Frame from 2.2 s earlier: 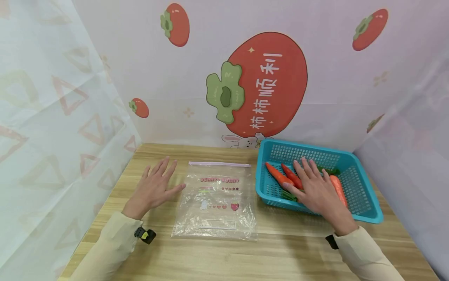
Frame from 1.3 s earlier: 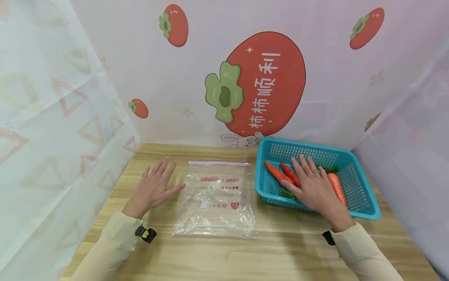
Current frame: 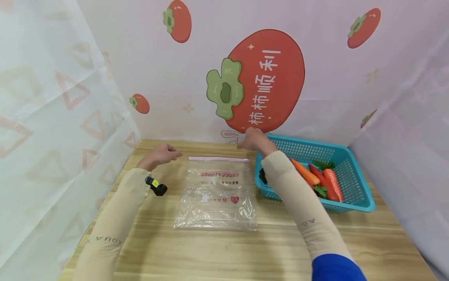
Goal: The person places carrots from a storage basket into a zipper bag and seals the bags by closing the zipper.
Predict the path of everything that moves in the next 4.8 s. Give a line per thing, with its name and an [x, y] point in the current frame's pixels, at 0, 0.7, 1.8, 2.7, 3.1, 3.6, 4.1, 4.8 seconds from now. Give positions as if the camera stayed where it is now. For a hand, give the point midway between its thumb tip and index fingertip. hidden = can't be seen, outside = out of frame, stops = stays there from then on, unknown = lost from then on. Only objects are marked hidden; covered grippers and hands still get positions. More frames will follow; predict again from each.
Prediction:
clear zipper bag with pink print: [217, 194] [217, 194] [211, 195] [213, 191] [214, 178] [216, 165] [215, 154] [219, 152]
left hand: [180, 154] [179, 161] [184, 168] [180, 160] [177, 147] [174, 134] [172, 127] [171, 136]
right hand: [242, 147] [240, 152] [240, 161] [239, 147] [244, 140] [248, 130] [251, 120] [259, 128]

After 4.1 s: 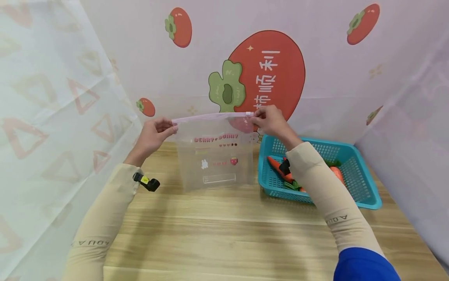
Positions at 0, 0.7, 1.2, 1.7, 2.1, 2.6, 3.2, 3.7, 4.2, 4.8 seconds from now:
clear zipper bag with pink print: [216, 153] [219, 150] [219, 161] [221, 161] [226, 163] [229, 165] [231, 165] [230, 169] [224, 173] [226, 174]
left hand: [176, 128] [174, 136] [171, 148] [175, 155] [187, 161] [198, 172] [207, 152] [226, 141] [223, 142] [215, 147]
right hand: [252, 119] [260, 127] [267, 140] [266, 148] [244, 147] [244, 144] [251, 144] [241, 143] [231, 148] [247, 155]

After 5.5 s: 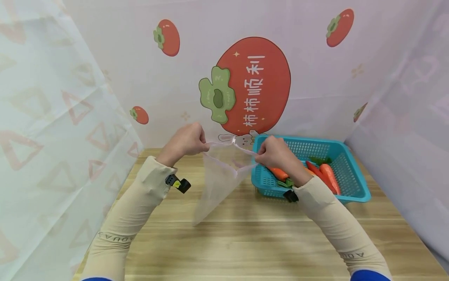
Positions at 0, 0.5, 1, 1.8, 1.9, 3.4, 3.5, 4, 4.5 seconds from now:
left hand: [202, 150] [206, 151] [212, 153] [200, 153] [203, 152] [215, 151] stops
right hand: [261, 162] [261, 159] [243, 158] [260, 158] [257, 157] [263, 156] [266, 157] [276, 170] [286, 182]

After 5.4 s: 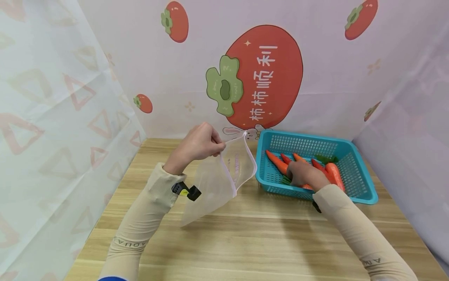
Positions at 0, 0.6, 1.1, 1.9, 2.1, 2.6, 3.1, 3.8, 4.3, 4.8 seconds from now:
short orange carrot with stubby green stems: [307, 187] [302, 184] [299, 181] [284, 158] [277, 149] [263, 134] [244, 137] [233, 145] [229, 155] [204, 188]
right hand: [294, 184] [287, 184] [286, 174] [276, 142] [273, 134] [261, 116] [243, 119] [234, 134] [231, 148] [252, 145]

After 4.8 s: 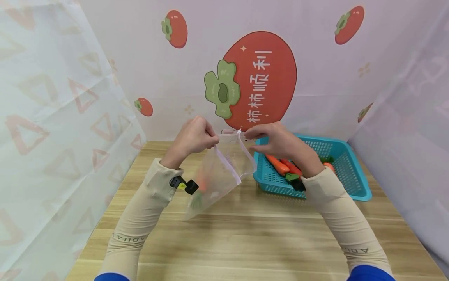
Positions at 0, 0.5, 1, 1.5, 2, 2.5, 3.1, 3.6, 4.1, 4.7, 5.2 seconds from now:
long orange carrot with green leaves: [278, 165] [278, 165] [278, 165] [278, 165] [278, 165] [272, 164] [275, 158] [273, 153] [270, 152] [269, 154] [253, 158]
right hand: [248, 144] [268, 146] [280, 160] [290, 170] [286, 173] [284, 175] [285, 165] [285, 159] [285, 158] [290, 162] [278, 167]

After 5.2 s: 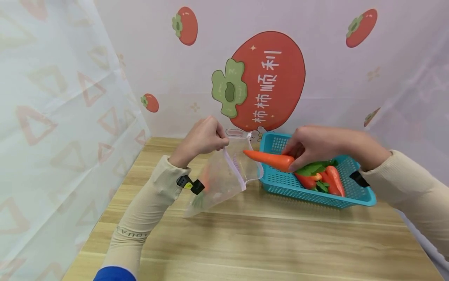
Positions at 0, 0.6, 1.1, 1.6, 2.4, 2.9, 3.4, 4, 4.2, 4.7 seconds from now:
long orange carrot with green leaves: [272, 161] [247, 162] [231, 164] [223, 186] stops
long red-orange carrot with green leaves: [307, 180] [307, 180] [307, 180] [307, 180] [307, 180] [307, 180] [307, 180] [300, 172] [300, 172] [303, 164]
right hand: [285, 169] [256, 169] [241, 170] [255, 154] [298, 168] [308, 178] [314, 188] [310, 187] [311, 187] [311, 172]

